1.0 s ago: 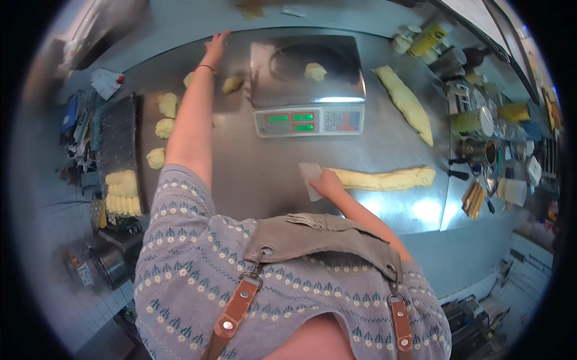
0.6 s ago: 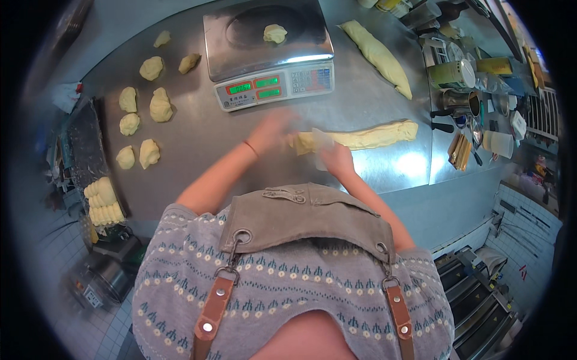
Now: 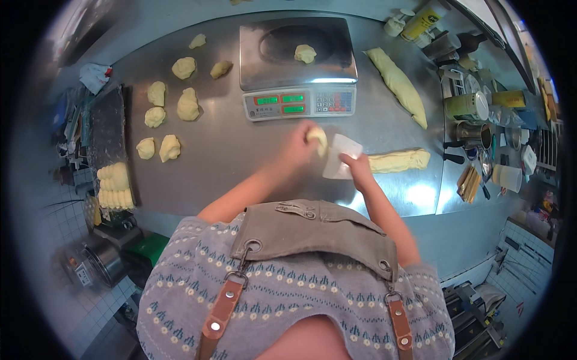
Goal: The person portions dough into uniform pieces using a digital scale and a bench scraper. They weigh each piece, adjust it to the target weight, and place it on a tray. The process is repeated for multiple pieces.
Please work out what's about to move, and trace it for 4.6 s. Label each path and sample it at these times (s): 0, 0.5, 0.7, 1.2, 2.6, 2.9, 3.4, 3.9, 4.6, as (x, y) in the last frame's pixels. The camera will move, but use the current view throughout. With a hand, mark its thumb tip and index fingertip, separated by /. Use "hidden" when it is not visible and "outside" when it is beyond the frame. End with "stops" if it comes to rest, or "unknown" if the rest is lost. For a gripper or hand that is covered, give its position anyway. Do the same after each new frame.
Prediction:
white plastic bench scraper: (342, 157) (348, 167) (349, 173) (340, 161) (340, 159) (350, 168) (334, 160) (306, 145) (319, 152)
small dough piece: (306, 54) (307, 52) (259, 58) (218, 100) stops
small dough piece: (317, 139) (268, 53) (268, 53) (268, 53) (234, 87) (250, 62) (250, 62) (250, 62) (221, 27)
small dough piece: hidden hidden hidden (333, 158) (333, 158) (300, 59) (300, 152) (302, 149) (305, 55)
left hand: (314, 139)/(314, 124) (301, 59)/(302, 38) (264, 68)/(258, 54) (318, 155)/(319, 137) (247, 101)/(236, 77) (302, 65)/(295, 44) (301, 162)/(311, 147) (299, 154)/(303, 145) (221, 28)/(219, 25)
right hand: (341, 155)/(341, 150) (348, 168)/(349, 165) (348, 172)/(351, 170) (342, 163)/(346, 165) (338, 158)/(336, 153) (349, 167)/(350, 163) (336, 164)/(341, 164) (312, 149)/(316, 148) (316, 152)/(325, 150)

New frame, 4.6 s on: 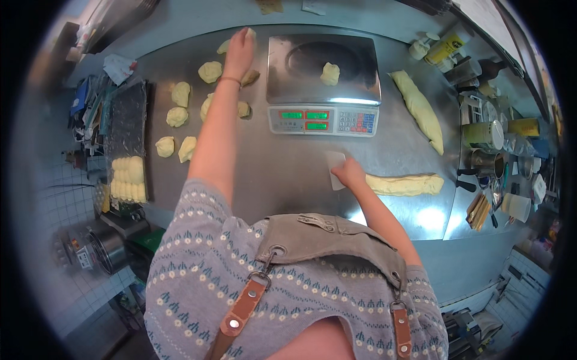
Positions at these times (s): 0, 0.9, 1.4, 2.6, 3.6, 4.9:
white plastic bench scraper: (336, 169) (372, 188) (377, 184) (394, 187) (383, 182) (380, 191)
small dough piece: (250, 36) (254, 60) stops
small dough piece: hidden (366, 184) (348, 146) (291, 82) (291, 82) (329, 120)
small dough piece: hidden hidden hidden hidden (369, 160) (347, 89)
left hand: (250, 38)/(248, 34) (364, 192)/(371, 171) (346, 149)/(344, 135) (242, 65)/(244, 60) (363, 158)/(365, 144) (340, 137)/(338, 114)
right hand: (333, 169)/(342, 168) (372, 191)/(376, 193) (378, 182)/(377, 184) (393, 193)/(396, 198) (385, 181)/(384, 174) (380, 190)/(379, 185)

